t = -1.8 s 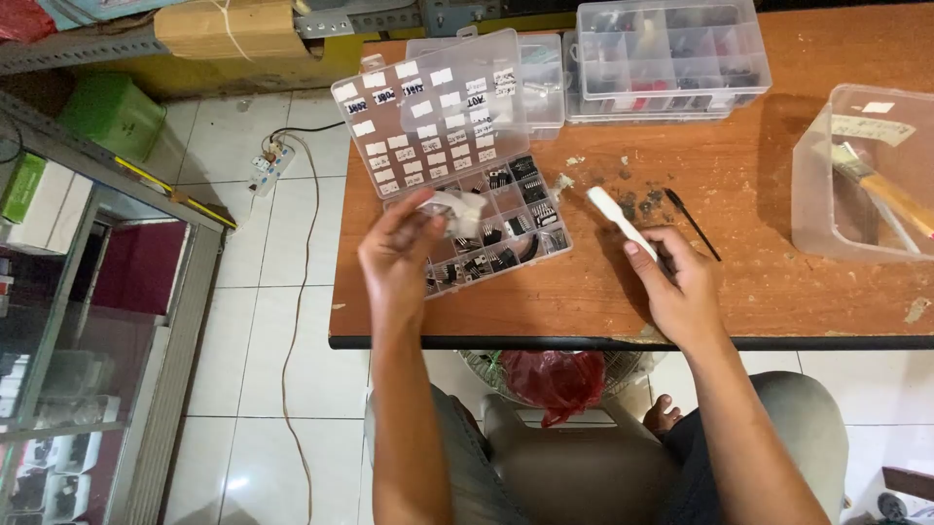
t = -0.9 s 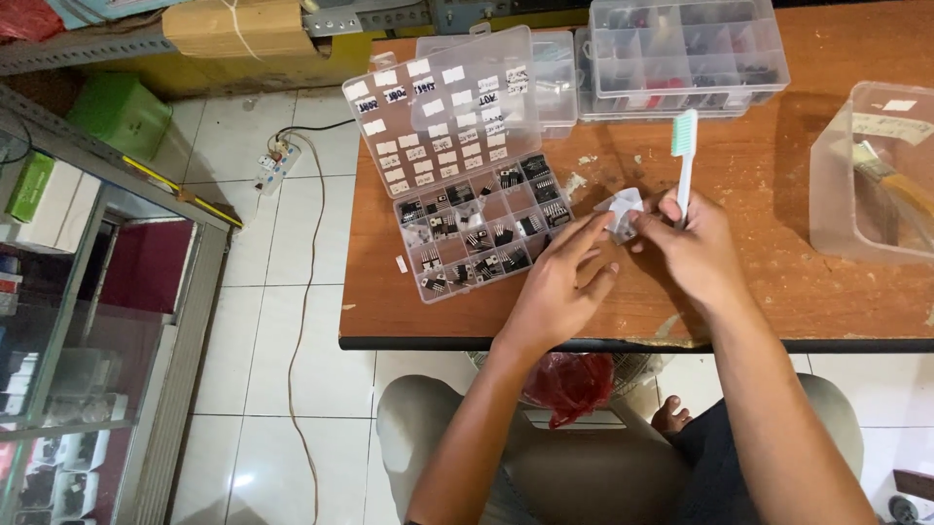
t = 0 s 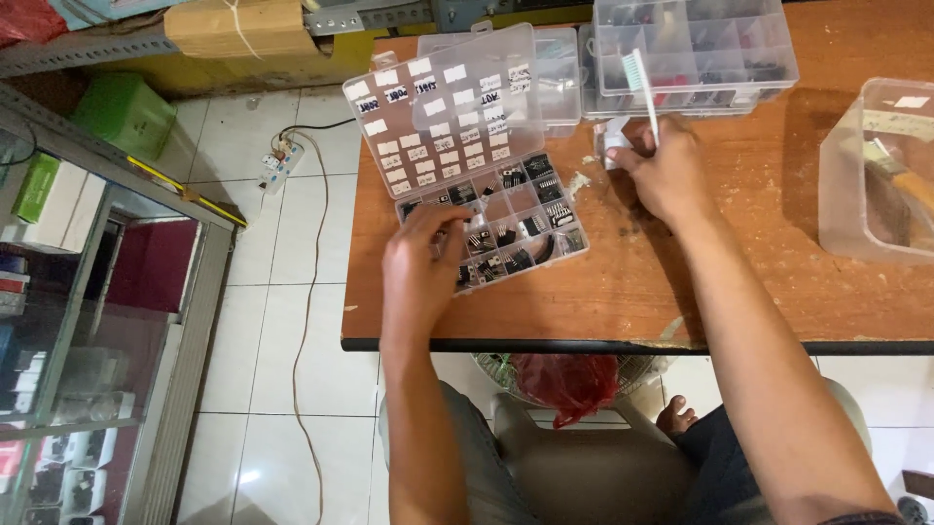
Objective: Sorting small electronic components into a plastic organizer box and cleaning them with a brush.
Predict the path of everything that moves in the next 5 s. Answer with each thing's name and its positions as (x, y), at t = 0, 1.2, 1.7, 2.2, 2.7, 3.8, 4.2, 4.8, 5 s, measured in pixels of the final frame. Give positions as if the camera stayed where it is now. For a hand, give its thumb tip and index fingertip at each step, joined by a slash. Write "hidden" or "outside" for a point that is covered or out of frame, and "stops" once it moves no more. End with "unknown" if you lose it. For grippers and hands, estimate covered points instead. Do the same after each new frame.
white toothbrush with green bristles: (648, 105) (570, 160) (599, 171) (621, 177) (641, 189) stops
clear organizer box with labeled lid: (470, 175) (492, 183) (515, 191) (521, 184) stops
small clear plastic bag: (614, 141) (545, 187) (570, 203) (586, 196) (595, 201) (594, 201) (595, 203) stops
left hand: (458, 229)/(474, 218) (427, 234)/(424, 210) (470, 273)/(467, 270) (469, 263)/(465, 255) (464, 270)/(468, 270) (462, 267)/(466, 261) (450, 265)/(446, 266) (441, 257)/(445, 257) (450, 252)/(444, 256)
right hand: (612, 160)/(645, 155) (539, 206)/(563, 212) (579, 215)/(602, 217) (588, 213)/(612, 228) (597, 222)/(622, 239) stops

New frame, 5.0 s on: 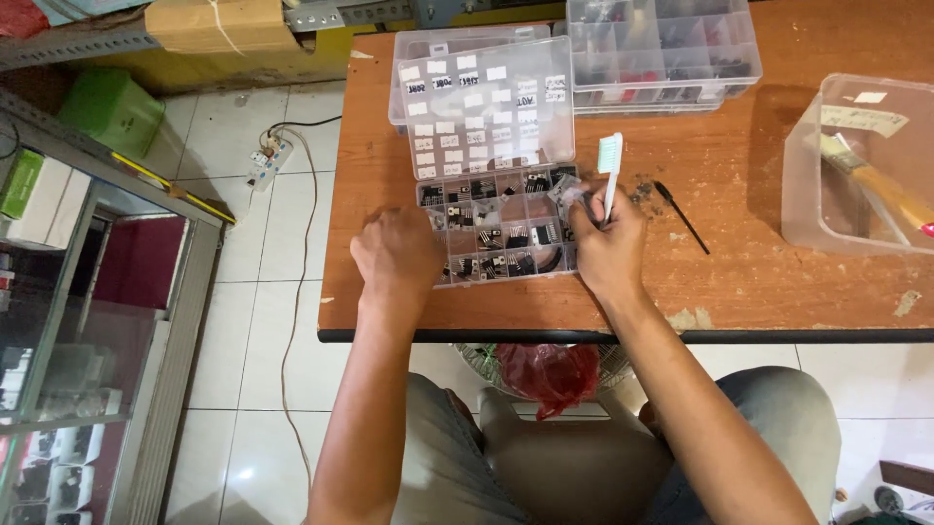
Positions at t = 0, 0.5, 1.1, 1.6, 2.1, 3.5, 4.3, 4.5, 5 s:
white toothbrush with green bristles: (611, 181) (610, 180) (608, 181) (649, 182) (713, 190) (662, 183) (435, 203) (429, 204) (431, 230)
small clear plastic bag: (569, 194) (565, 194) (567, 194) (595, 183) (648, 178) (607, 183) hidden hidden hidden
left hand: (424, 242)/(419, 247) (412, 246)/(413, 247) (423, 246)/(433, 250) (485, 215)/(480, 202) (571, 169)/(581, 162) (432, 247)/(423, 252) (375, 238)/(378, 227) (375, 245)/(378, 234) (375, 247)/(380, 232)
right hand: (567, 208)/(592, 227) (566, 208)/(590, 227) (567, 207)/(593, 224) (588, 195)/(607, 216) (644, 189)/(666, 219) (606, 198)/(620, 218) (479, 238)/(459, 228) (466, 243)/(453, 220) (463, 265)/(451, 240)

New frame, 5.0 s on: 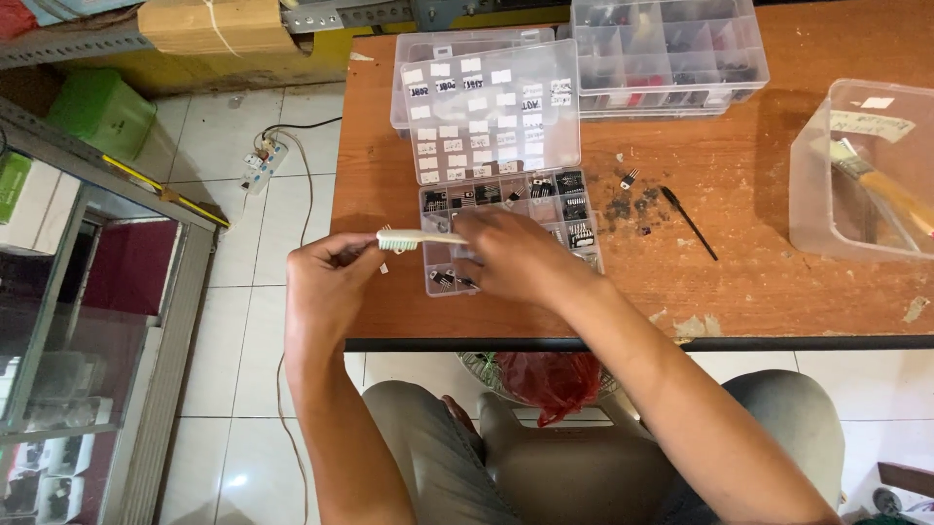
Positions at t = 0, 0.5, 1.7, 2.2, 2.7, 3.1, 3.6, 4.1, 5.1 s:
white toothbrush with green bristles: (438, 238) (645, 145) (473, 222) (440, 220) (483, 179) (464, 200) (477, 182) stops
left hand: (382, 256)/(386, 240) (556, 212)/(563, 199) (461, 257)/(468, 248) (464, 257)/(468, 248) (468, 248)/(458, 234) (468, 252)/(466, 238) (484, 227)/(471, 205) (467, 216)/(473, 209) (420, 203)/(425, 193)
right hand: (471, 273)/(458, 248) (588, 212)/(640, 217) (495, 252)/(486, 241) (489, 243)/(467, 236) (511, 224)/(524, 228) (498, 224)/(492, 216) (490, 216)/(508, 218) (495, 222)/(507, 223) (487, 222)/(504, 216)

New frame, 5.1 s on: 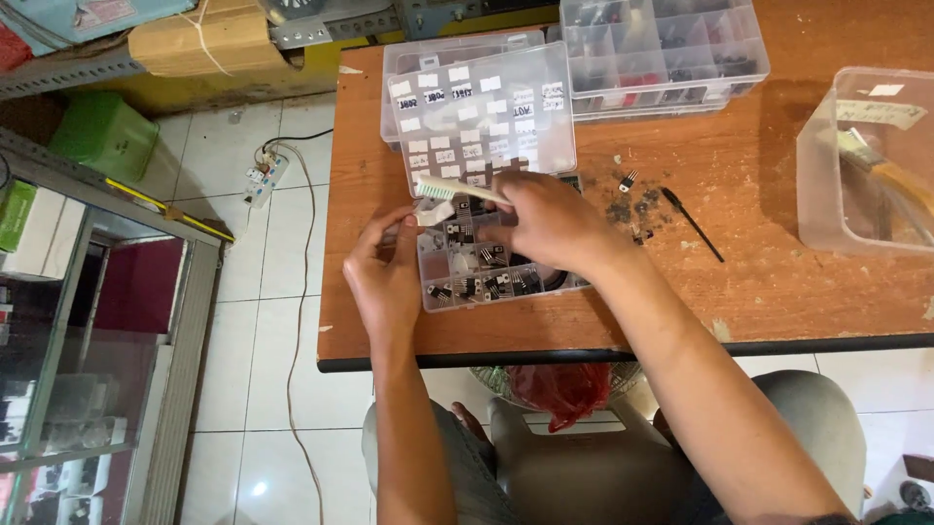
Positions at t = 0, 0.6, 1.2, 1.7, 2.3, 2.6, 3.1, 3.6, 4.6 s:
white toothbrush with green bristles: (473, 191) (447, 245) (427, 238) (443, 230) (405, 225) (419, 187) (438, 253) (438, 227) (457, 217)
tiny plastic packet of white parts: (435, 213) hidden hidden hidden hidden (424, 236) hidden hidden hidden
left hand: (410, 218)/(415, 208) (444, 270)/(459, 259) (446, 265)/(455, 256) (449, 277)/(463, 270) (446, 307)/(462, 304) (425, 298)/(458, 278) (450, 279)/(442, 267) (457, 268)/(454, 264) (454, 268)/(462, 260)
right hand: (481, 233)/(498, 226) (484, 261)/(463, 251) (466, 264)/(462, 269) (501, 259)/(497, 271) (429, 256)/(445, 248) (434, 235)/(459, 243) (484, 258)/(464, 262) (470, 263)/(482, 275) (486, 247)/(498, 256)

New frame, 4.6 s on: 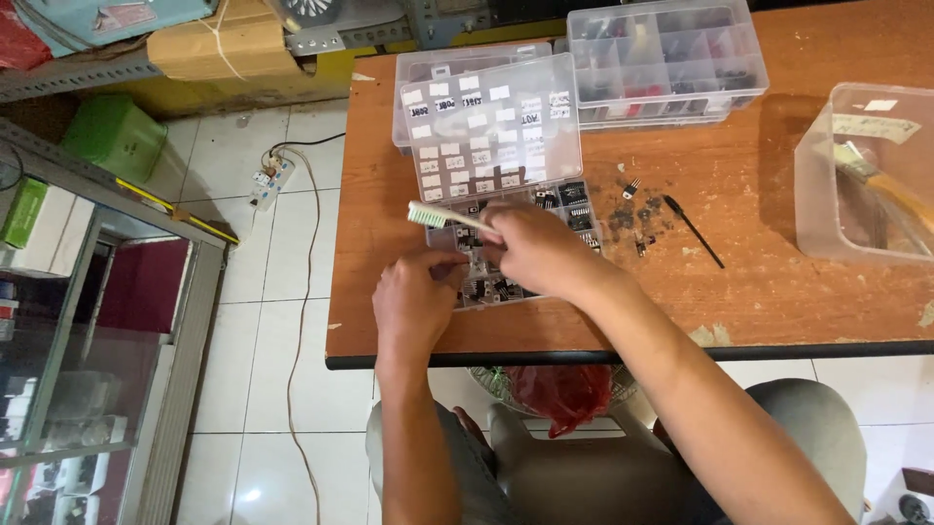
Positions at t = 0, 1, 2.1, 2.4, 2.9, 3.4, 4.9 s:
white toothbrush with green bristles: (464, 220) (469, 208) (447, 237) (453, 246) (434, 263) (436, 238) (444, 221)
tiny plastic packet of white parts: hidden (459, 255) hidden hidden (431, 230) (429, 229) hidden
left hand: (459, 270)/(467, 262) (456, 266)/(455, 258) (448, 239)/(432, 237) (435, 243)/(428, 220) (424, 245)/(415, 210) (430, 246)/(423, 213) (430, 247)/(430, 244)
right hand: (491, 250)/(503, 259) (465, 259)/(502, 253) (481, 262)/(476, 259) (477, 272)/(478, 265) (478, 289)/(463, 277) (493, 263)/(465, 255) (491, 261)/(474, 248)

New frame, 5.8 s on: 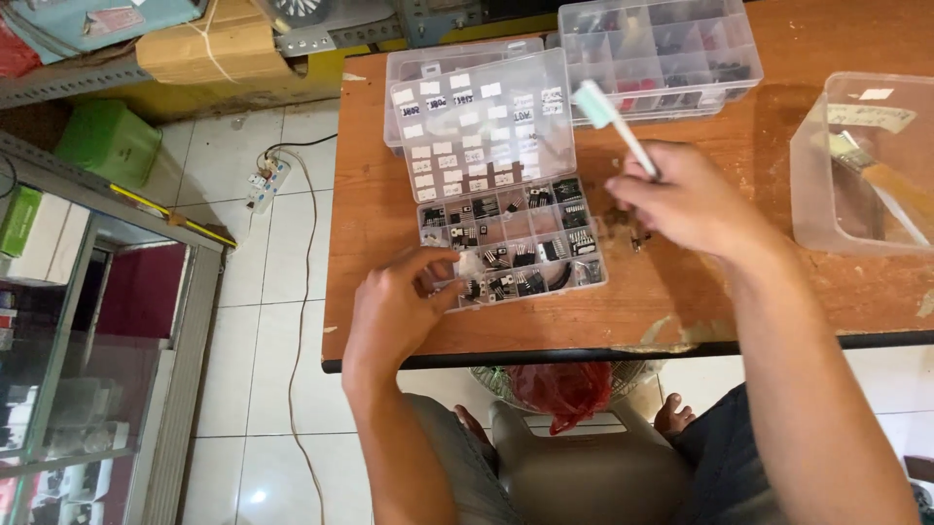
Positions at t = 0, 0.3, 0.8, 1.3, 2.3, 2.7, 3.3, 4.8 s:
white toothbrush with green bristles: (622, 130) (669, 164) (647, 227) (705, 205) (655, 219) (721, 212) (675, 244) (639, 270)
black three-legged transistor: (636, 242) (636, 242) (636, 242) (636, 242) (636, 242) (672, 237) (640, 266) (595, 272)
left hand: (456, 289)/(457, 263) (544, 301)/(561, 270) (636, 296)/(642, 272) (640, 287)/(647, 261) (641, 319)/(636, 331) (639, 284)/(645, 271) (626, 271)/(631, 260) (592, 262)/(582, 266)
right hand: (619, 195)/(627, 209) (657, 205)/(671, 215) (644, 249)/(643, 236) (698, 235)/(696, 213) (633, 248)/(662, 251) (670, 257)/(678, 228) (647, 286)/(642, 256) (650, 282)/(647, 284)

